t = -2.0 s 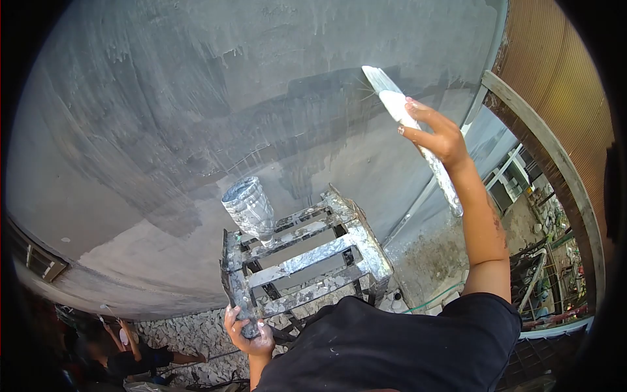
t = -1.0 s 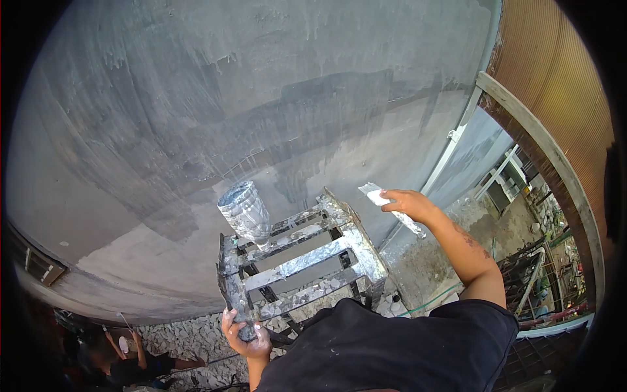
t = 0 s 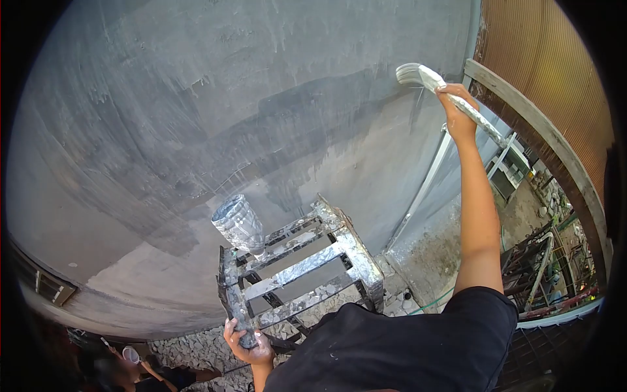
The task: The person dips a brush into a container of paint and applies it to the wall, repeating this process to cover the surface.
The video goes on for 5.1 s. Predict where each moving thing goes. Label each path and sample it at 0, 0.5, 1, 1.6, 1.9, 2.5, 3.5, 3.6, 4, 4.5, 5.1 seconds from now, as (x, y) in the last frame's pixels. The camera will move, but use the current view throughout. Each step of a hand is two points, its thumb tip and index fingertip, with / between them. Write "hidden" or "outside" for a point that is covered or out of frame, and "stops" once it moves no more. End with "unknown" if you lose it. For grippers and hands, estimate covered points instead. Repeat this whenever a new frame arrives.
paint-covered white paintbrush: (451, 95) (384, 192) (406, 199) (407, 172) (420, 173) (376, 170) (212, 167) (210, 171) (202, 179) (201, 183) (195, 167)
right hand: (436, 98)/(437, 94) (376, 186)/(373, 185) (402, 184)/(404, 179) (412, 165)/(407, 162) (425, 171)/(417, 167) (381, 173)/(375, 165) (210, 189)/(214, 173) (209, 193)/(211, 176) (205, 201)/(208, 187) (205, 205)/(207, 191) (194, 187)/(199, 173)

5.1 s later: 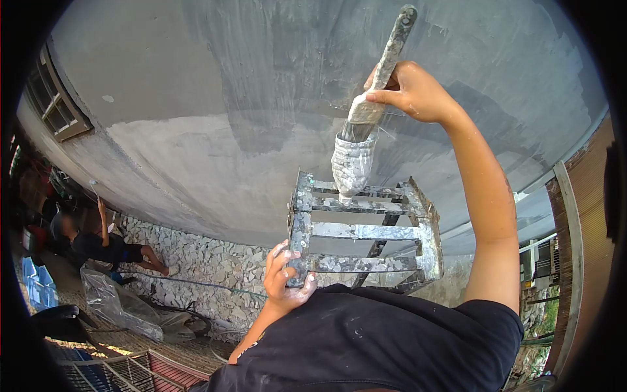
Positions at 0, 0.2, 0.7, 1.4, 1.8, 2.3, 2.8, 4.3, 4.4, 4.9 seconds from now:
paint-covered white paintbrush: (378, 83) (396, 70) (402, 86) (411, 89) (417, 89) (425, 93) (430, 101) (447, 129) (448, 141) (425, 198)
right hand: (368, 98)/(371, 91) (382, 85)/(387, 77) (385, 102)/(388, 92) (389, 109)/(393, 99) (395, 106)/(397, 97) (401, 107)/(403, 98) (406, 112)/(408, 103) (426, 131)/(428, 126) (426, 144)/(430, 138) (418, 192)/(414, 187)

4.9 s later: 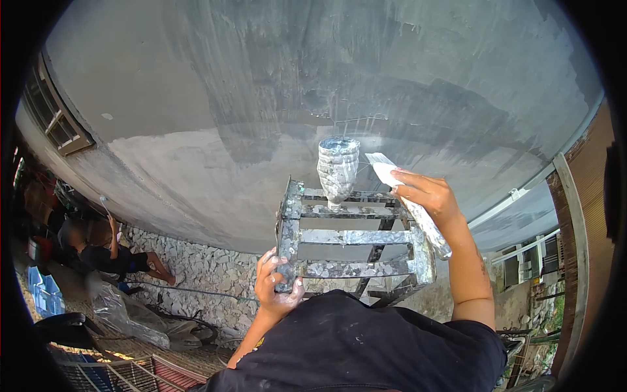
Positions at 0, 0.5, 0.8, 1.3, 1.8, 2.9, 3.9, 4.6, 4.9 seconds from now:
paint-covered white paintbrush: (409, 201) (438, 163) (407, 200) (442, 178) (443, 170) (408, 161) (393, 141) (400, 180) (387, 166)
right hand: (402, 196)/(397, 191) (425, 153)/(422, 145) (406, 192)/(396, 188) (433, 167)/(430, 161) (435, 157)/(431, 152) (393, 166)/(392, 155) (363, 142)/(370, 130) (379, 169)/(403, 176) (368, 163)/(385, 164)

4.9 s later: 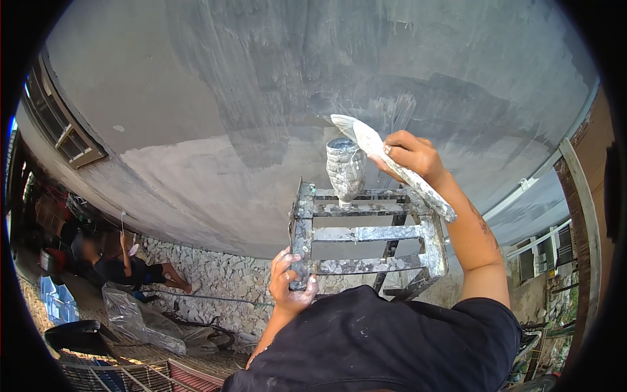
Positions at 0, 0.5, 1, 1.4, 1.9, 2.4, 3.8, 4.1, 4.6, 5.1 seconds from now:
paint-covered white paintbrush: (392, 161) (437, 176) (450, 201) (436, 219) (373, 275) (311, 257) (267, 206) (245, 147) (272, 160) (268, 132)
left hand: (312, 273)/(297, 277) (313, 273)/(298, 277) (314, 276)/(298, 277) (314, 276)/(299, 276) (335, 273)/(336, 265) (305, 239)/(312, 226) (275, 199)/(283, 193) (264, 133)/(275, 123) (286, 163)/(294, 155) (290, 141)/(299, 132)
right hand: (373, 159)/(390, 159) (424, 169)/(441, 173) (447, 198)/(455, 194) (439, 217)/(447, 220) (371, 277)/(371, 278) (357, 281)/(350, 274) (371, 259)/(371, 251) stops

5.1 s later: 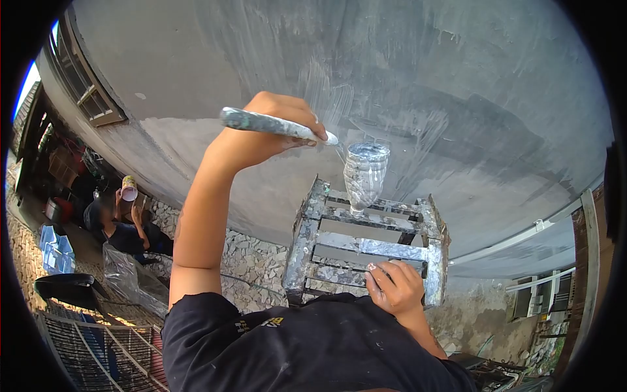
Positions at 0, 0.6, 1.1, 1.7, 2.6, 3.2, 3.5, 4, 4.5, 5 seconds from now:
paint-covered white paintbrush: (286, 127) (280, 117) (286, 148) (272, 163) (240, 149) (285, 208) (278, 223) (234, 169) (273, 223) (215, 162)
left hand: (308, 141)/(319, 133) (319, 120)/(323, 110) (296, 152)/(300, 144) (272, 164)/(282, 155) (254, 131)/(265, 116) (283, 211)/(293, 204) (278, 221)/(289, 214) (240, 164)/(240, 154) (274, 221)/(281, 214) (229, 156)/(226, 148)

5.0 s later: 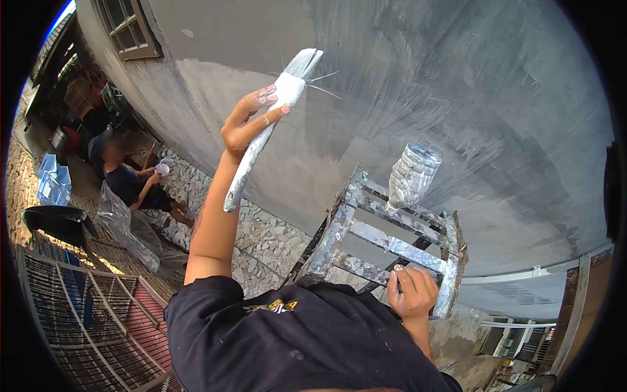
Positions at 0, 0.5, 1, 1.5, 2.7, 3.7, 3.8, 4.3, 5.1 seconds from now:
paint-covered white paintbrush: (269, 120) (299, 208) (306, 146) (304, 194) (358, 153) (356, 167) (353, 159) (336, 192) (327, 261)
left hand: (286, 117)/(288, 108) (299, 208)/(307, 206) (319, 144)/(326, 135) (313, 194)/(321, 190) (361, 154)/(377, 155) (363, 167)/(379, 165) (368, 152)/(381, 144) (352, 181)/(368, 174) (341, 261)/(347, 249)

